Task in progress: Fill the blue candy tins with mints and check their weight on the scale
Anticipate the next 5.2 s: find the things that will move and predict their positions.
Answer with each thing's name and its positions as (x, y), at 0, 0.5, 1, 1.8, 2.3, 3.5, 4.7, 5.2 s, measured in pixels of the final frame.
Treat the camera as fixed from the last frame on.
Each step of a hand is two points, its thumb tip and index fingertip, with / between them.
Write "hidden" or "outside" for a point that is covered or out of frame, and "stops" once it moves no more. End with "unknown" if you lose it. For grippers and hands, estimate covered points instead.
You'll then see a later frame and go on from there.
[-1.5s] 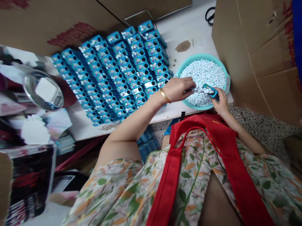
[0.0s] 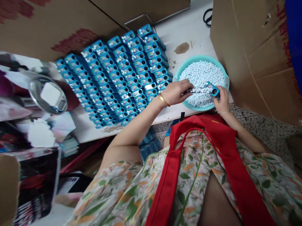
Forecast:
blue candy tin: (212, 90) (212, 92) (221, 89) (209, 90) (220, 88) (196, 101) hidden hidden
narrow metal scoop: (197, 90) (200, 87) (197, 94) (198, 93) (199, 93) (196, 94) (184, 96) (193, 95)
left hand: (192, 93)/(193, 89) (191, 89)/(192, 88) (198, 95)/(198, 92) (199, 90)/(198, 92) (198, 96)/(198, 94) (192, 106)/(191, 90) (183, 101)/(181, 96) (189, 98)/(190, 94)
right hand: (215, 96)/(215, 87) (213, 97)/(212, 87) (219, 95)/(225, 87) (212, 96)/(211, 86) (219, 94)/(224, 86) (196, 105)/(196, 97) unknown

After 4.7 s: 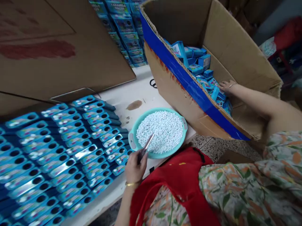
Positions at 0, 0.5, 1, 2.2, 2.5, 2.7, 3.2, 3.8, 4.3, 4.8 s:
blue candy tin: hidden hidden (196, 147) (190, 147) (185, 135) (182, 134) (175, 135) (179, 131) (178, 131) (173, 133)
narrow metal scoop: (146, 148) (156, 142) (161, 144) (165, 135) (161, 137) (162, 139) (166, 139) (162, 137) (159, 136) (166, 139)
left hand: (147, 154)/(143, 150) (154, 147)/(153, 142) (160, 147)/(160, 145) (161, 140)/(160, 137) (157, 143)/(156, 138) (157, 145)/(157, 140) (163, 141)/(161, 141) (162, 134)/(162, 131) (153, 143)/(154, 137) (159, 141)/(159, 141)

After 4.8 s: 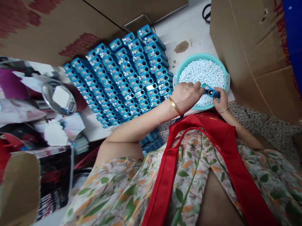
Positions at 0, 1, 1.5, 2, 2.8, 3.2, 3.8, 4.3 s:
blue candy tin: (210, 91) (218, 90) (211, 90) (216, 90) (219, 90) (211, 90) (210, 92) (223, 89)
narrow metal scoop: (204, 92) (199, 90) (205, 91) (188, 80) (198, 85) (202, 91) (192, 87) (196, 90)
left hand: (198, 90)/(197, 92) (192, 95)/(193, 90) (199, 91)/(199, 93) (184, 82)/(186, 82) (191, 89)/(193, 85) (195, 92)/(196, 89) (187, 92)/(188, 89) (193, 95)/(194, 92)
right hand: (215, 98)/(214, 90) (220, 97)/(222, 89) (215, 97)/(214, 90) (218, 96)/(221, 89) (218, 96)/(224, 89) (214, 97)/(214, 89) (209, 98)/(214, 91) (219, 96)/(227, 91)

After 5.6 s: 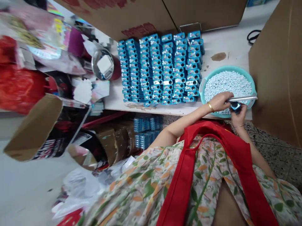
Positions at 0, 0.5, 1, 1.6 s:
blue candy tin: hidden (214, 106) (204, 114) (206, 112)
narrow metal scoop: (242, 99) (219, 105) (209, 88) (215, 86)
left hand: (229, 103)/(233, 102) (208, 110)/(215, 101) (202, 95)/(204, 89) (206, 115)/(210, 100)

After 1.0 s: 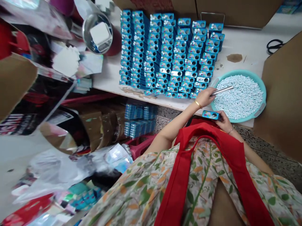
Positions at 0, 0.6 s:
narrow metal scoop: (222, 90) (231, 91)
left hand: (213, 96)/(216, 90) (216, 118)/(221, 104)

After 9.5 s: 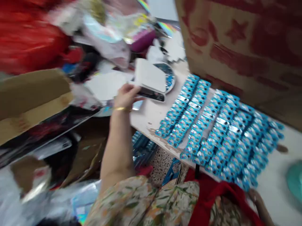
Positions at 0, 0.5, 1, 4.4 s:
white digital scale: (151, 80) (276, 210) (271, 185) (265, 195)
turquoise basin of mints: (296, 182) (296, 182) outside outside
left hand: (142, 87)/(135, 90) (262, 212)/(252, 197) (261, 193)/(255, 187) unknown

